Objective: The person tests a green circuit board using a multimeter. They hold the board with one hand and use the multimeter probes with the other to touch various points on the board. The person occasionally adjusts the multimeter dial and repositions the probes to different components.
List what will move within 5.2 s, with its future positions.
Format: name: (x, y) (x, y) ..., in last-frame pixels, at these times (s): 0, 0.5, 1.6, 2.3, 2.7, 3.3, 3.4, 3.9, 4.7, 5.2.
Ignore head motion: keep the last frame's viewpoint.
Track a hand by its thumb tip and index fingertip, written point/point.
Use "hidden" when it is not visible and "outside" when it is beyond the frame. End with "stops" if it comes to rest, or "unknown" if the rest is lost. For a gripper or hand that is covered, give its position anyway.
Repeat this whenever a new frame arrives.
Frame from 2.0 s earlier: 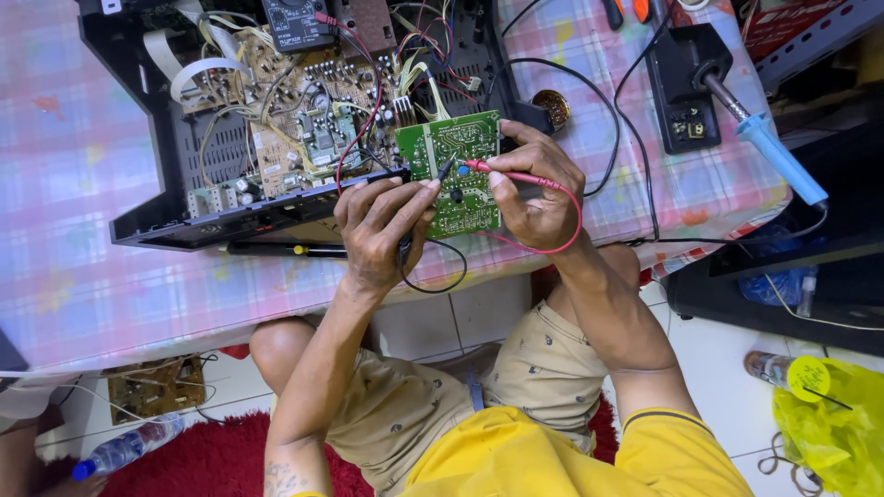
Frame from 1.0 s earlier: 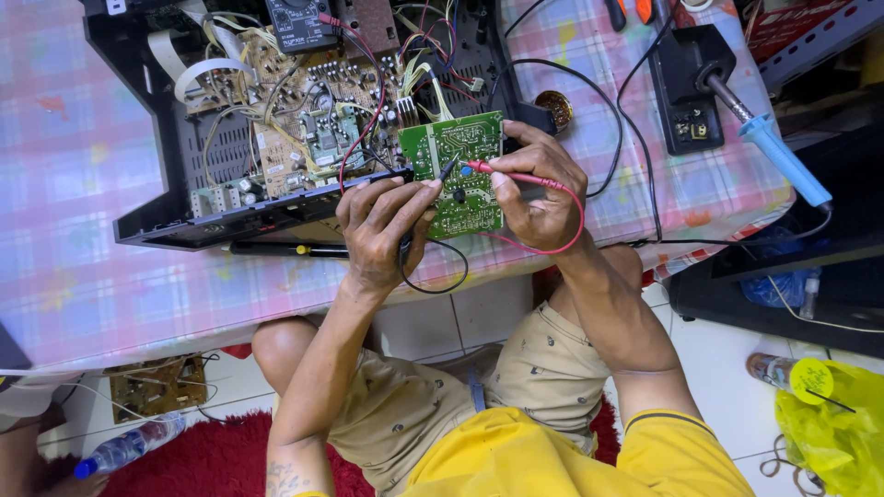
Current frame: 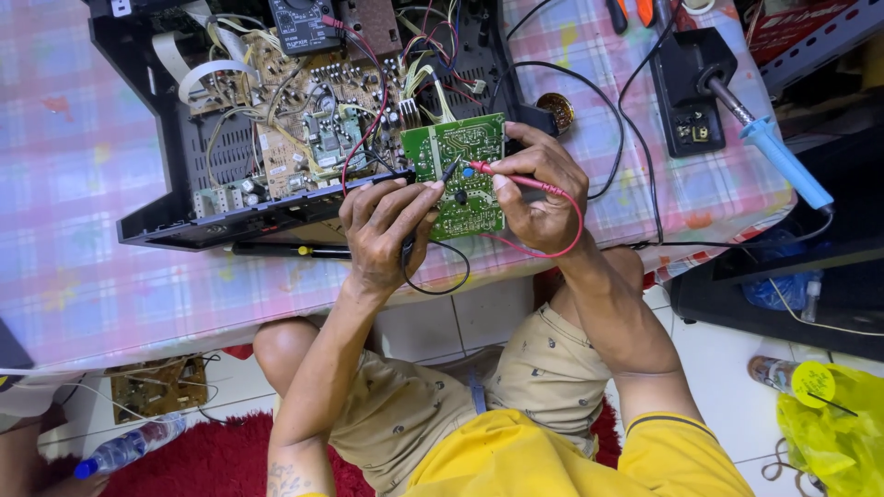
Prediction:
red multimeter probe: (506, 175) (514, 173) (515, 171) (517, 172) (516, 173) (558, 156) (561, 154) (561, 154) (554, 157) (551, 160)
black multimeter probe: (435, 196) (438, 197) (443, 195) (444, 195) (444, 195) (420, 201) (413, 200) (416, 208) (417, 207) (460, 170)
left hand: (432, 214)/(440, 191) (437, 217)/(445, 193) (444, 214)/(453, 189) (442, 213)/(452, 190) (443, 213)/(454, 190) (417, 236)/(422, 210) (408, 235)/(412, 210) (415, 234)/(419, 211) (414, 233)/(419, 211) (464, 181)/(476, 159)
right hand: (497, 172)/(493, 171) (506, 170)/(501, 170) (509, 170)/(502, 167) (508, 168)/(502, 169) (508, 169)/(503, 169) (545, 152)/(541, 152) (549, 153)/(546, 153) (545, 150)/(536, 152) (535, 152)/(524, 152) (528, 153)/(525, 154)

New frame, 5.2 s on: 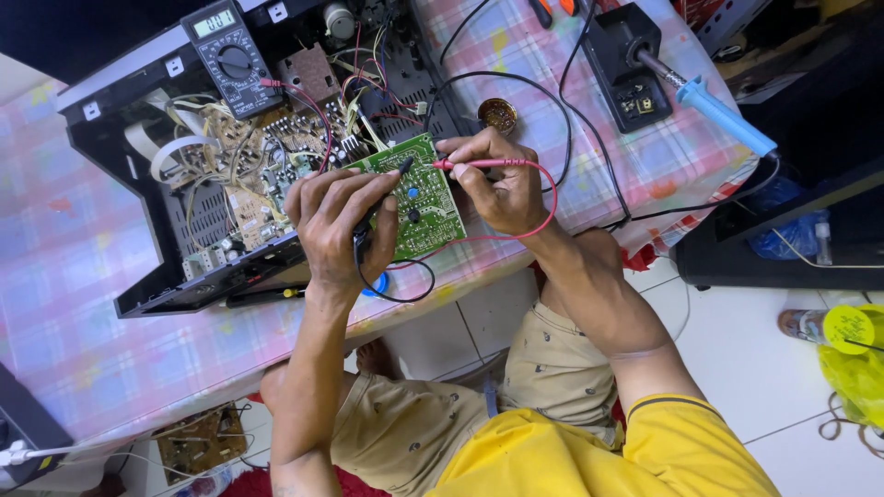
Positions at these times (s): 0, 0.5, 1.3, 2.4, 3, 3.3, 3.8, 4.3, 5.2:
green circuit board: (409, 197) (408, 195) (404, 194) (401, 195) (390, 198) stops
red multimeter probe: (478, 163) (473, 160) (472, 160) (474, 162) outside (348, 416) (430, 279) (494, 192) (483, 227)
black multimeter probe: (387, 191) (388, 194) (389, 192) (378, 208) (297, 247) (289, 199) (312, 272) (344, 276) (354, 264)
left hand: (393, 200)/(399, 177) (392, 200)/(399, 180) (392, 200)/(399, 179) (380, 225)/(383, 206) (292, 273)/(305, 258) (307, 248)/(302, 225) (332, 297)/(332, 279) (387, 298)/(369, 277) (398, 274)/(376, 271)
right hand: (455, 161)/(452, 162) (453, 158)/(451, 159) (452, 158)/(450, 160) (452, 158)/(451, 161) outside outside (426, 330)/(409, 325) (469, 221)/(466, 204) (459, 239)/(462, 234)

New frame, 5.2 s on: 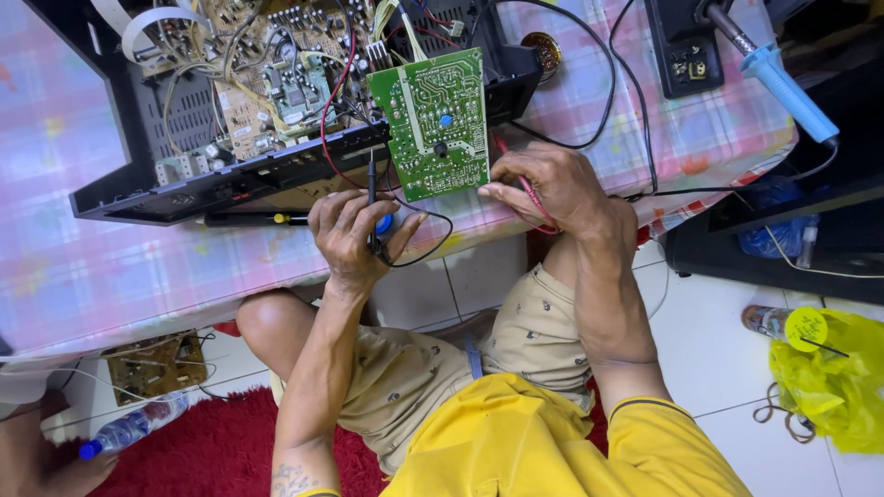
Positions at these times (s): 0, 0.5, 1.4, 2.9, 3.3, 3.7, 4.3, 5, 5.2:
left hand: (418, 215)/(394, 209) (417, 220)/(396, 216) (405, 217)/(402, 224) (409, 218)/(404, 221) (404, 220)/(402, 225) (398, 220)/(400, 225) (399, 220)/(403, 226) (402, 215)/(405, 220) (402, 213)/(406, 214)
right hand: (491, 186)/(494, 181) (493, 193)/(502, 190) (488, 199)/(500, 196) (490, 198)/(502, 198) (489, 198)/(500, 196) (486, 203)/(501, 198) (489, 203)/(502, 195) (487, 192)/(499, 189) (488, 190)/(500, 186)

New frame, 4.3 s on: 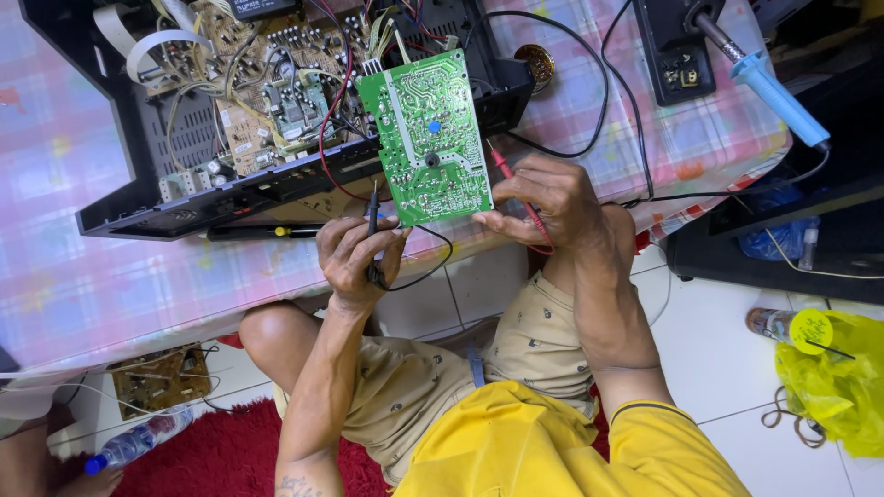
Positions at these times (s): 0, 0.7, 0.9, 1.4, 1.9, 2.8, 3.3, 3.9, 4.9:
red multimeter probe: (517, 191) (512, 183) (511, 184) (511, 185) (515, 187) (502, 188) (550, 126) (553, 45) (559, 43)
black multimeter probe: (373, 224) (377, 220) (379, 215) (379, 215) (374, 222) (377, 211) (362, 224) (362, 218) (333, 211)
left hand: (397, 230)/(400, 236) (400, 226)/(403, 230) (399, 223)/(403, 225) (402, 224)/(405, 226) (399, 230)/(402, 233) (404, 220)/(401, 223) (394, 228)/(390, 229) (395, 225)/(386, 225) (369, 219)/(361, 213)
right hand: (484, 212)/(497, 204) (483, 201)/(495, 197) (484, 199)/(495, 195) (481, 200)/(495, 197) (481, 209)/(497, 203) (486, 194)/(494, 188) (538, 138)/(537, 127) (621, 6)/outside unknown

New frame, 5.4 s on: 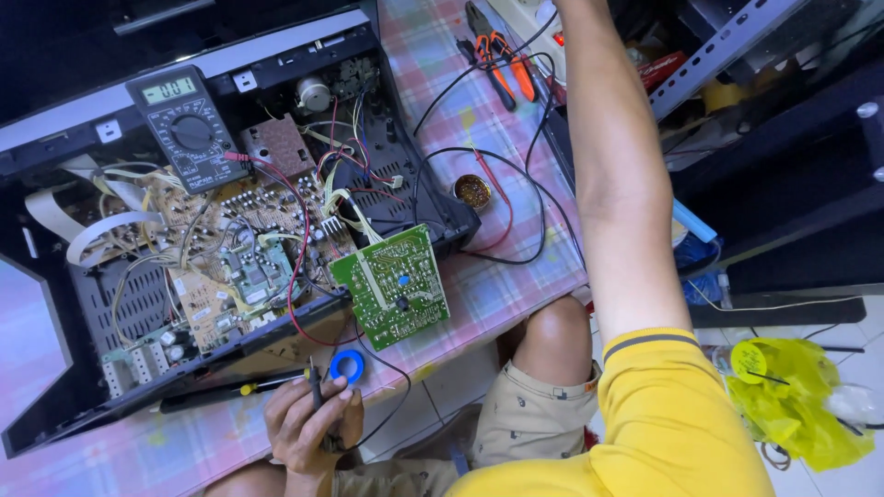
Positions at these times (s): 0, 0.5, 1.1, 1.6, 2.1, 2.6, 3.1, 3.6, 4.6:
red multimeter probe: (489, 173) (489, 173) (489, 173) (489, 173) (489, 173) (494, 176) (549, 203) (489, 298) (459, 354)
black multimeter probe: (318, 393) (333, 398) (338, 417) (340, 408) (346, 401) (353, 406) (343, 429) (359, 424) (380, 423)
black power plug with cord: hidden (480, 67) (489, 162) stops
left hand: (355, 397)/(345, 400) (368, 400)/(366, 401) (370, 418)/(369, 416) (373, 408)/(372, 407) (377, 407)/(375, 404) (381, 415)/(378, 415) (358, 462)/(352, 417) (371, 430)/(370, 405) (387, 426)/(396, 405)

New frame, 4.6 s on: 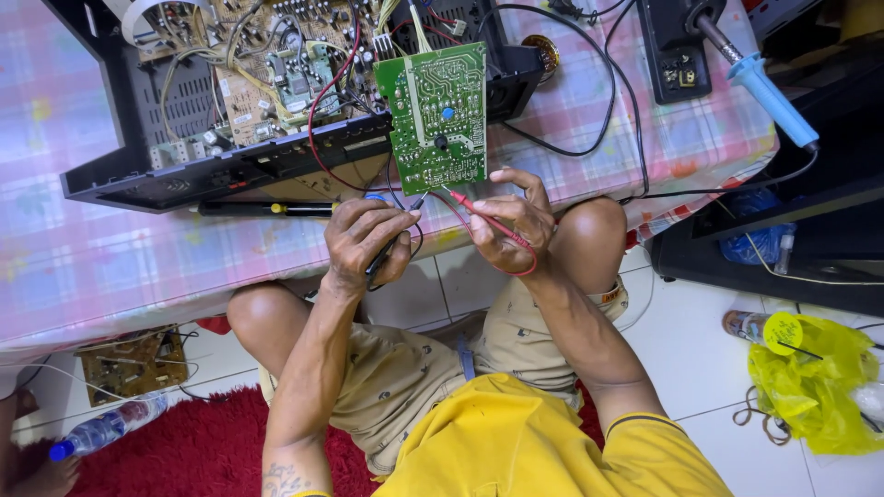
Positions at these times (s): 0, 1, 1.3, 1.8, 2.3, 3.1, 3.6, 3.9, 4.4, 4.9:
red multimeter probe: (483, 215) (471, 222) (473, 221) (461, 212) (462, 216) (364, 231) (308, 206) (302, 221) (299, 242) (289, 240)
black multimeter probe: (396, 231) (404, 235) (401, 232) (372, 236) (371, 238) (347, 215) (316, 214) (310, 222) (312, 244) (296, 238)
left hand: (403, 234)/(414, 219) (409, 233)/(426, 224) (405, 229)/(421, 220) (384, 224)/(395, 213) (378, 229)/(392, 219) (362, 261)/(374, 208) (337, 212)/(332, 193) (336, 224)/(328, 204) (337, 242)/(327, 224) (325, 241)/(322, 218)
right hand: (473, 215)/(473, 209) (463, 223)/(460, 222) (462, 220)/(460, 217) (459, 219)/(455, 211) (461, 223)/(459, 217) (383, 251)/(365, 250) (206, 20)/outside outside outside unknown

